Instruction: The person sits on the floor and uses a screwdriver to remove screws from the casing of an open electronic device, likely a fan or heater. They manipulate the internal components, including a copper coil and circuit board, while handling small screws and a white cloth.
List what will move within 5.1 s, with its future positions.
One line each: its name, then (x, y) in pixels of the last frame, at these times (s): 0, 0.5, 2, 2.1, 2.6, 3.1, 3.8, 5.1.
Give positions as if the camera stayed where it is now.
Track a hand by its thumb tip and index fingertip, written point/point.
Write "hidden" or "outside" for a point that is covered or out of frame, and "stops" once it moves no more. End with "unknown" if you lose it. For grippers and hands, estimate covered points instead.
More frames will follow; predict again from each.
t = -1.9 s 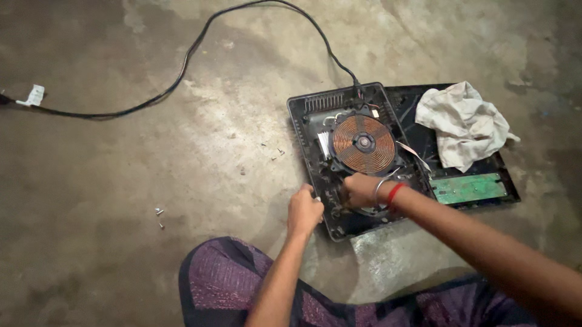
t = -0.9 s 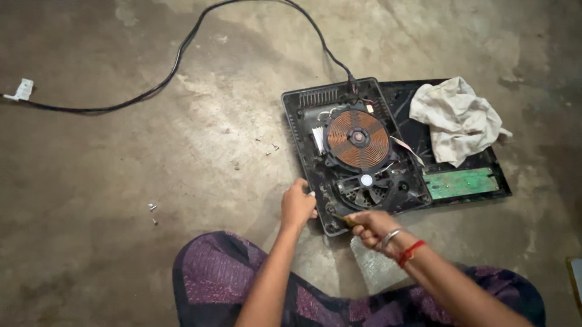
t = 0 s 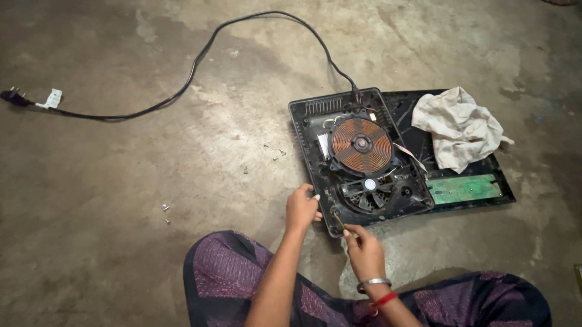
yellow screwdriver: (343, 225) (338, 223) (278, 181) (286, 174) (373, 200) (446, 226) (432, 229) hidden
left hand: (317, 196)/(314, 188) (317, 198)/(314, 189) (253, 210)/(249, 206) (255, 209)/(251, 204) (324, 210)/(315, 213) (315, 226)/(310, 220) (307, 222)/(303, 218) (316, 193)/(301, 175)
right hand: (347, 233)/(347, 228) (342, 232)/(341, 223) (286, 196)/(284, 183) (294, 199)/(293, 183) (380, 217)/(378, 208) (443, 241)/(448, 230) (439, 233)/(440, 233) (410, 216)/(410, 215)

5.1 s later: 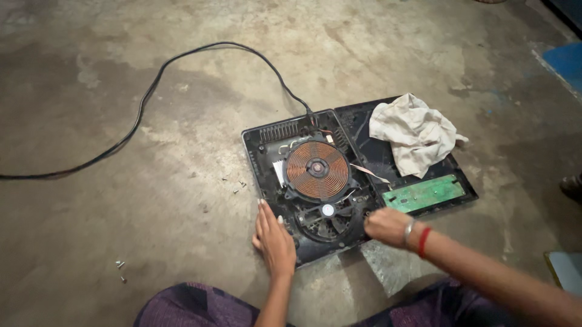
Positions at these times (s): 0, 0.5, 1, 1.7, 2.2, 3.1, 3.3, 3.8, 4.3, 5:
yellow screwdriver: hidden (374, 199) hidden hidden hidden (383, 221) (382, 223) (387, 227) (379, 223) (373, 224)
right hand: (378, 227)/(378, 225) (379, 204)/(379, 203) (361, 197)/(364, 195) (371, 207)/(373, 204) (370, 209)/(374, 205) (385, 222)/(391, 217) (381, 224)/(387, 221) (389, 220)/(396, 228) (381, 228)/(381, 218) (377, 230)/(374, 222)

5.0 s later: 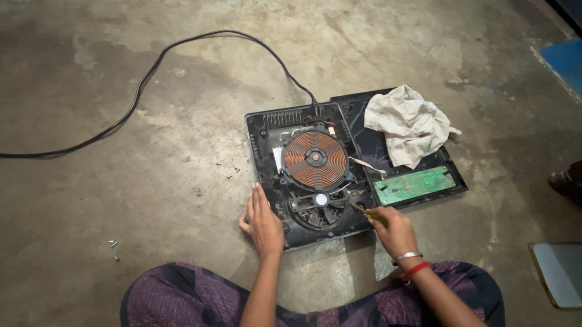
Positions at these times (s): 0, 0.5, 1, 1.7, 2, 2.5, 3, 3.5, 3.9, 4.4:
yellow screwdriver: (368, 213) (368, 218) (358, 225) (370, 222) (372, 220) (366, 216) (375, 219) (367, 218) (371, 218) (345, 220)
small metal screw: hidden hidden hidden hidden (350, 201) (228, 187) (195, 195) stops
left hand: (268, 209)/(256, 185) (268, 207)/(255, 184) (267, 202)/(253, 183) (337, 225)/(339, 221) (340, 223)/(339, 216) (230, 186)/(226, 181) (183, 194)/(183, 194) (188, 194)/(187, 205) (189, 194)/(192, 199) (257, 210)/(254, 206)
right hand: (372, 219)/(370, 211) (371, 223)/(369, 214) (368, 229)/(364, 224) (380, 224)/(374, 219) (381, 222)/(375, 218) (377, 223)/(372, 217) (383, 227)/(376, 217) (377, 229)/(371, 220) (379, 227)/(373, 218) (356, 231)/(353, 223)

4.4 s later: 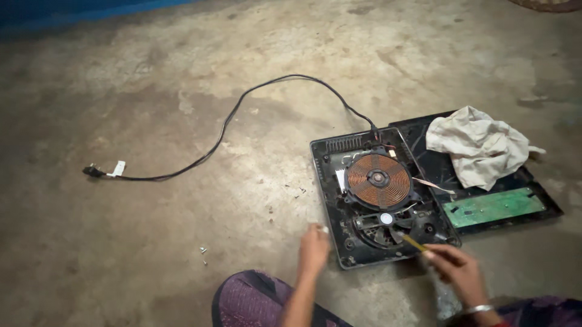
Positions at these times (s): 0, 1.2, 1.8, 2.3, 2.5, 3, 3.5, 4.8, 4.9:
yellow screwdriver: (416, 244) (442, 237) (444, 238) (446, 237) (445, 236) (451, 242) (462, 240) (467, 236) (465, 235)
left hand: (323, 230)/(320, 226) (337, 220)/(337, 215) (262, 211)/(260, 208) (267, 211)/(264, 209) (289, 213)/(285, 201) (333, 235)/(323, 227) (333, 238)/(323, 227) (326, 229)/(323, 228) (326, 229)/(323, 226)
right hand: (429, 256)/(424, 247) (450, 247)/(448, 241) (455, 249)/(453, 243) (456, 247)/(454, 241) (455, 247)/(453, 241) (462, 247)/(456, 243) (458, 247)/(458, 244) (465, 245)/(466, 242) (462, 245)/(465, 241)

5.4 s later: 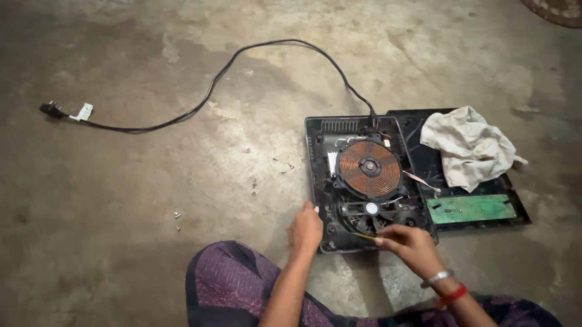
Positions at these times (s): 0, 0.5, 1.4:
yellow screwdriver: (370, 238) (352, 226) (344, 235)
right hand: (380, 240)/(379, 235) (353, 230)/(353, 223) (348, 240)/(354, 240)

